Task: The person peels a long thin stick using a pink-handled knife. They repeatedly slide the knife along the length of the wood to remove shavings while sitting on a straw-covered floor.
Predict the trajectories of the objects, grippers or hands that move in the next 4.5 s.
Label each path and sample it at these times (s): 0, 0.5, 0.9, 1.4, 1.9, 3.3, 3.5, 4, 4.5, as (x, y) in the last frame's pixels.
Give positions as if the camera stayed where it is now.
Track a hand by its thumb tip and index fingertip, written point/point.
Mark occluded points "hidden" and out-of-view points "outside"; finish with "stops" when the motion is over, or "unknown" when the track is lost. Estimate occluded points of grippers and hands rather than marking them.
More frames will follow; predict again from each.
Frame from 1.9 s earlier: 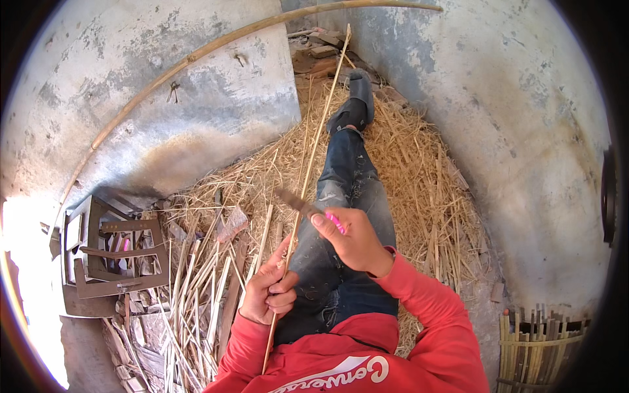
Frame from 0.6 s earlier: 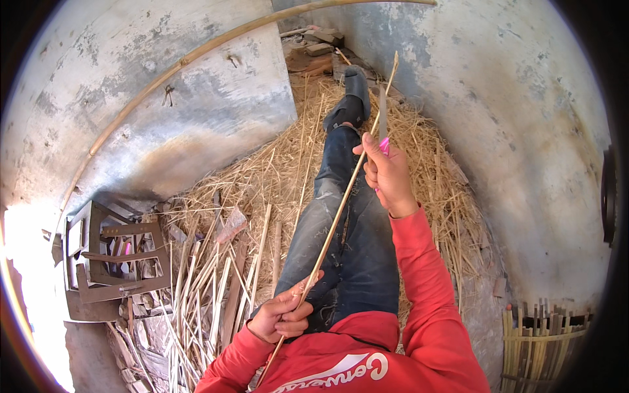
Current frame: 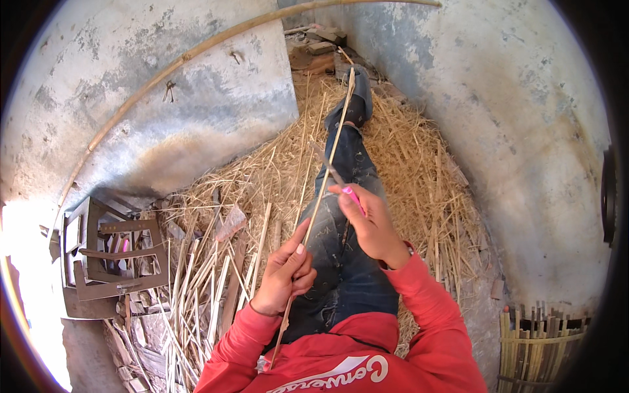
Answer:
pink-handled knife: (341, 184) (324, 230) (318, 242) (332, 219) (334, 212) (357, 153) (309, 250) (374, 137) (362, 157)
long thin bamboo strip: (313, 216) (317, 223) (315, 229) (312, 229) (317, 238) (312, 236) (302, 237) (311, 244) (314, 246)
left hand: (303, 247)/(308, 220) (303, 257)/(312, 233) (300, 262)/(308, 238) (300, 261)/(307, 237) (305, 277)/(308, 250) (294, 273)/(305, 254) (284, 267)/(294, 248) (294, 277)/(305, 257) (300, 277)/(308, 254)
right hand: (342, 194)/(338, 202) (321, 238)/(341, 239) (315, 251)/(334, 244) (328, 229)/(350, 228) (328, 220)/(349, 224) (350, 164)/(369, 174) (308, 253)/(325, 241) (376, 143)/(381, 167) (343, 169)/(350, 175)

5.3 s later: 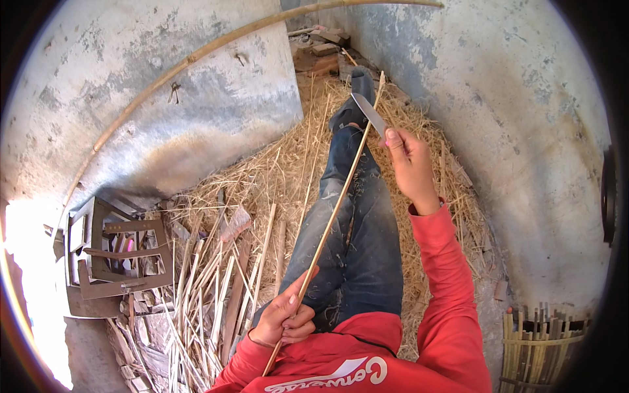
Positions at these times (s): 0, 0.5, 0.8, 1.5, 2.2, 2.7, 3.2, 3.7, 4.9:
pink-handled knife: (382, 130) (334, 197) (328, 199) (366, 139) (341, 168) (327, 185) (320, 188) (302, 229) (338, 143)
long thin bamboo strip: (330, 224) (320, 227) (313, 221) (342, 219) (318, 216) (311, 210) (305, 208) (307, 208) (318, 203)
left hand: (292, 295)/(314, 270) (292, 293)/(310, 270) (283, 286)/(305, 263) (307, 317)/(312, 280) (295, 308)/(296, 274) (291, 295)/(292, 261) (291, 284)/(290, 249) (294, 277)/(294, 243) (303, 294)/(303, 257)
right hand: (389, 130)/(384, 148) (339, 200)/(345, 214) (331, 203)/(335, 219) (370, 141)/(367, 157) (350, 168)/(349, 182) (334, 186)/(334, 192) (326, 191)/(329, 201) (306, 231)/(316, 233) (349, 146)/(349, 163)

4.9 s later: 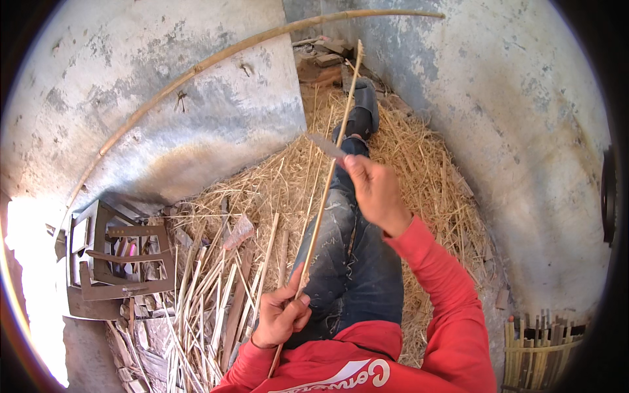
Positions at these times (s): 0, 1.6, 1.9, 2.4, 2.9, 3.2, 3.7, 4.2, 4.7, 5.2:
pink-handled knife: (340, 156) (306, 262) (330, 229) (318, 259) (339, 198) (409, 130) (407, 113) (310, 250) (404, 101) (331, 195)
long thin bamboo strip: (320, 214) (309, 218) (310, 218) (305, 222) (321, 223) (341, 227) (339, 222) (317, 218) (333, 218) (316, 217)
left hand: (305, 302)/(306, 266) (300, 291)/(300, 260) (301, 289)/(300, 257) (299, 281)/(293, 259) (300, 297)/(305, 270) (298, 324)/(305, 297) (284, 331)/(290, 308) (292, 300)/(294, 275) (286, 316)/(287, 296) (286, 300)/(292, 282)
right hand: (351, 159)/(351, 175) (311, 258)/(321, 266) (318, 240)/(335, 248) (311, 271)/(322, 270) (312, 222)/(326, 196) (376, 135)/(387, 135) (410, 116)/(407, 136) (314, 250)/(333, 253) (411, 102)/(414, 122) (334, 196)/(349, 210)

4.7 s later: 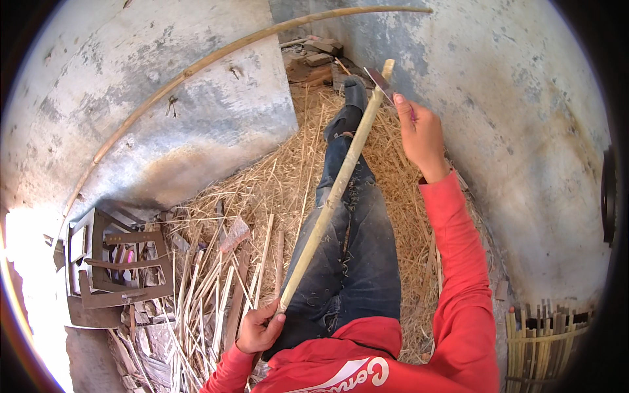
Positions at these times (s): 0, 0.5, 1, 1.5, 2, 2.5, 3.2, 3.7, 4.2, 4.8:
pink-handled knife: (391, 96) (322, 193) (327, 201) (393, 115) (356, 160) (316, 227) (326, 239) (427, 180) (378, 173) (402, 120)
long thin bamboo strip: (325, 216) (309, 215) (304, 223) (329, 230) (326, 223) (320, 215) (315, 213) (306, 215) (333, 218) (336, 219)
left hand: (283, 316)/(283, 296) (282, 300)/(287, 281) (283, 281)/(295, 257) (278, 317)/(301, 305) (288, 302)/(309, 290) (293, 279)/(307, 261) (293, 265)/(308, 248) (284, 267)/(306, 268) (296, 295)/(312, 288) (286, 306)/(298, 290)
right hand: (399, 97)/(403, 117) (325, 194)/(341, 207) (331, 202)/(337, 218) (396, 118)/(395, 136) (361, 161)/(366, 182) (322, 228)/(332, 238) (316, 248)/(326, 257) (395, 191)/(402, 184) (354, 181)/(359, 186) (408, 123)/(404, 138)

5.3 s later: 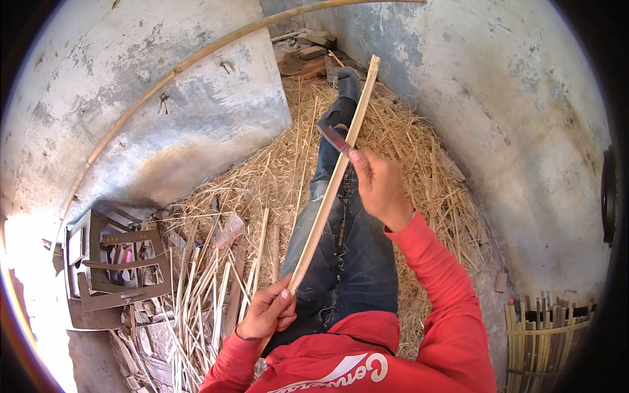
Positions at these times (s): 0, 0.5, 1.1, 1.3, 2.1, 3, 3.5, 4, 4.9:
pink-handled knife: (349, 151) (302, 230) (310, 224) (322, 203) (344, 154) (300, 250) (320, 238) (315, 254) (369, 174)
long thin bamboo strip: (325, 208) (310, 205) (296, 207) (296, 210) (318, 224) (308, 220) (301, 222) (292, 225) (330, 228)
left hand: (287, 292)/(299, 272) (291, 257)/(300, 236) (278, 249)/(297, 237) (277, 252)/(300, 258) (283, 284)/(297, 263) (286, 258)/(299, 240) (285, 255)/(294, 238) (280, 250)/(288, 236) (291, 309)/(302, 283)
right hand: (354, 153)/(362, 171) (306, 229)/(316, 235) (312, 225)/(314, 244) (327, 204)/(328, 225) (348, 153)/(356, 170) (304, 251)/(316, 262) (301, 257)/(306, 250) (301, 263)/(307, 261) (346, 178)/(344, 191)

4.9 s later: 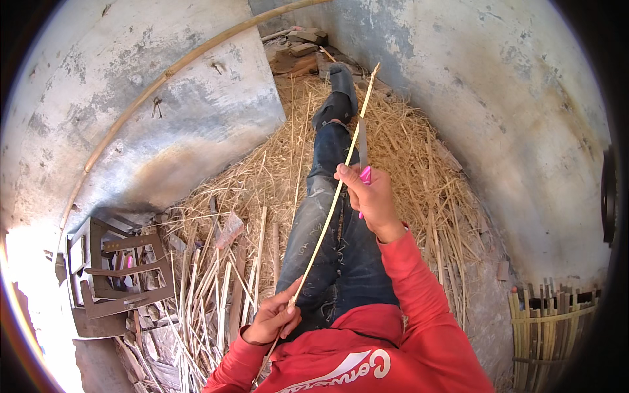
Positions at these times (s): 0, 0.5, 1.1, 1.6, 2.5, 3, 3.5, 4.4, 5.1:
pink-handled knife: (364, 166) (320, 216) (322, 230) (312, 260) (360, 135) (318, 268) (358, 157) (349, 141) (345, 198)
long thin bamboo strip: (327, 221) (302, 224) (306, 232) (305, 238) (324, 246) (306, 240) (309, 239) (319, 250) (323, 240)
left hand: (292, 305)/(303, 278) (290, 258)/(303, 241) (297, 270)/(303, 247) (296, 280)/(301, 259) (310, 295)/(308, 275) (297, 281)/(307, 281) (300, 283)/(304, 277) (306, 293)/(317, 281) (315, 289)/(317, 260)
right hand: (341, 171)/(339, 184) (314, 225)/(315, 223) (316, 238)/(339, 237) (312, 267)/(334, 258) (360, 142)/(374, 161) (314, 277)/(339, 266) (356, 164)/(368, 181) (351, 148)/(363, 167) (336, 204)/(348, 211)

